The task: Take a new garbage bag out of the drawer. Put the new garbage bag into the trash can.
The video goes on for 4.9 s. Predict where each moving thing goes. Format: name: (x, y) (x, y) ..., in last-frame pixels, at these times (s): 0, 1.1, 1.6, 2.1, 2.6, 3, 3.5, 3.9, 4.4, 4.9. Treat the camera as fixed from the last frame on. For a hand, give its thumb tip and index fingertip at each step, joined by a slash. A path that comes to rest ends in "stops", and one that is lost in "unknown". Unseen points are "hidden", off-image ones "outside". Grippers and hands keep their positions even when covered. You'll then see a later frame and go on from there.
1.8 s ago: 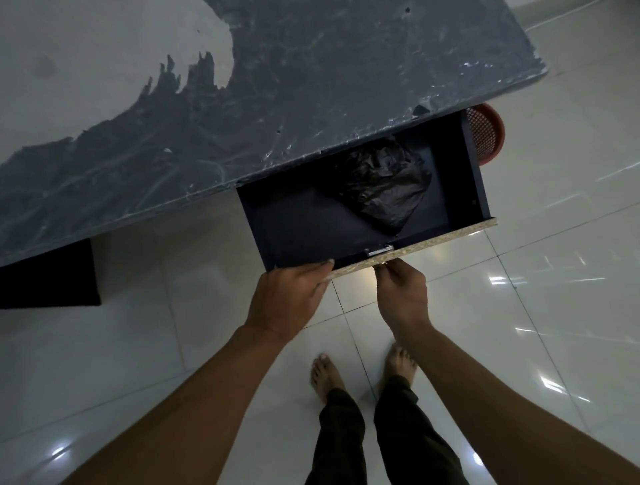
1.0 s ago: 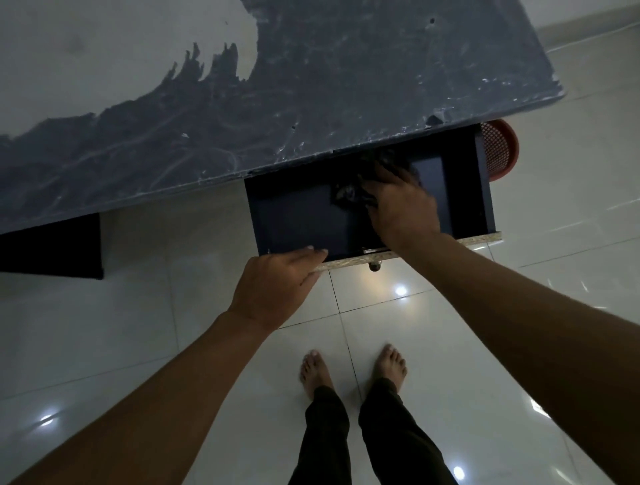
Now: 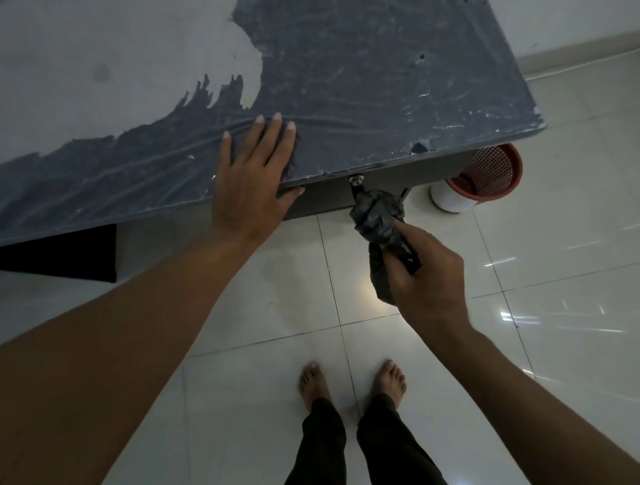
black plastic garbage bag: (383, 235) outside outside outside outside (576, 134) (538, 144) (539, 145) (526, 150) (533, 150)
dark desk drawer: (375, 182) (472, 133) hidden hidden hidden hidden hidden hidden hidden hidden
left hand: (299, 188)/(284, 122) outside outside outside (579, 47)/(564, 51) (530, 129)/(508, 132) (474, 146)/(471, 146) (508, 134)/(496, 120) (486, 127)/(487, 127) (481, 130)/(485, 125)
right hand: (385, 249)/(386, 221) outside outside outside (618, 51)/(610, 51) (526, 121)/(526, 124) (519, 124)/(520, 124) (516, 123)/(516, 126) (510, 142)/(508, 146) (527, 130)/(520, 126)

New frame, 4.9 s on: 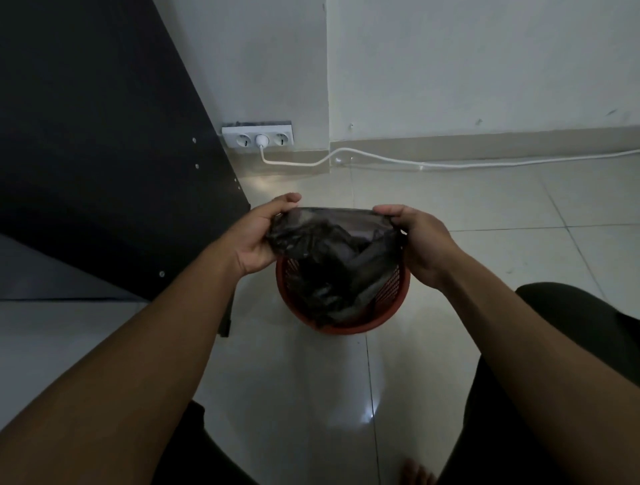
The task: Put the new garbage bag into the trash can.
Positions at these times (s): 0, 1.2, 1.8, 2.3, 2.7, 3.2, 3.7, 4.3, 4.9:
left hand: (299, 206)/(302, 198) (281, 229)/(287, 216) (276, 251)/(279, 248) (281, 269)/(275, 250) (271, 283)/(278, 269) (272, 294)/(278, 292) (290, 307)/(284, 288) (279, 310)/(283, 305) (284, 265)/(278, 276)
right hand: (392, 221)/(373, 211) (383, 218)/(379, 205) (381, 227)/(379, 243) (410, 247)/(396, 242) (400, 263)/(391, 250) (407, 267)/(406, 282) (396, 294)/(390, 285) (402, 291)/(394, 280) (376, 263)/(388, 257)

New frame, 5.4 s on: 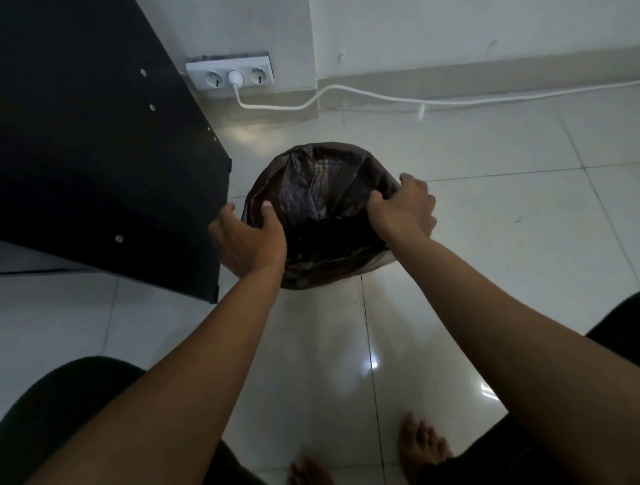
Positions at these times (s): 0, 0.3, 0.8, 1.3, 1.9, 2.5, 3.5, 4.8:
black plastic garbage bag: (322, 215) (323, 217) (322, 220) (317, 226) (328, 225) (334, 239) (343, 229) (338, 228)
left hand: (264, 201)/(230, 200) (255, 185)/(256, 199) (282, 163)/(280, 159) (267, 173)/(271, 188) (273, 175)/(279, 190) (282, 177)/(287, 193) (282, 176)/(288, 191) (275, 182)/(254, 181)
right hand: (378, 189)/(402, 175) (361, 170)/(369, 170) (340, 162)/(352, 146) (359, 200)/(392, 179) (304, 247)/(305, 218) (309, 228)/(312, 225) (309, 246)/(309, 228) (383, 203)/(399, 178)

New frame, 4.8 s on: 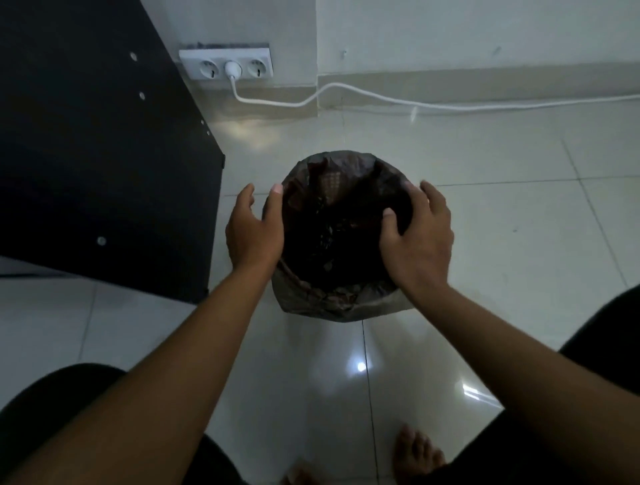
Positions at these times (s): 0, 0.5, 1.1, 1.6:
black plastic garbage bag: (342, 235) (337, 229) (323, 209) (320, 199)
red mesh trash can: (344, 233) (341, 228) (325, 209) (320, 197)
left hand: (276, 184)/(253, 181) (259, 210)/(265, 207) (247, 205)/(252, 201) (241, 181)/(220, 186)
right hand: (391, 210)/(407, 184) (402, 205)/(418, 195) (356, 214)/(406, 206) (369, 197)/(408, 180)

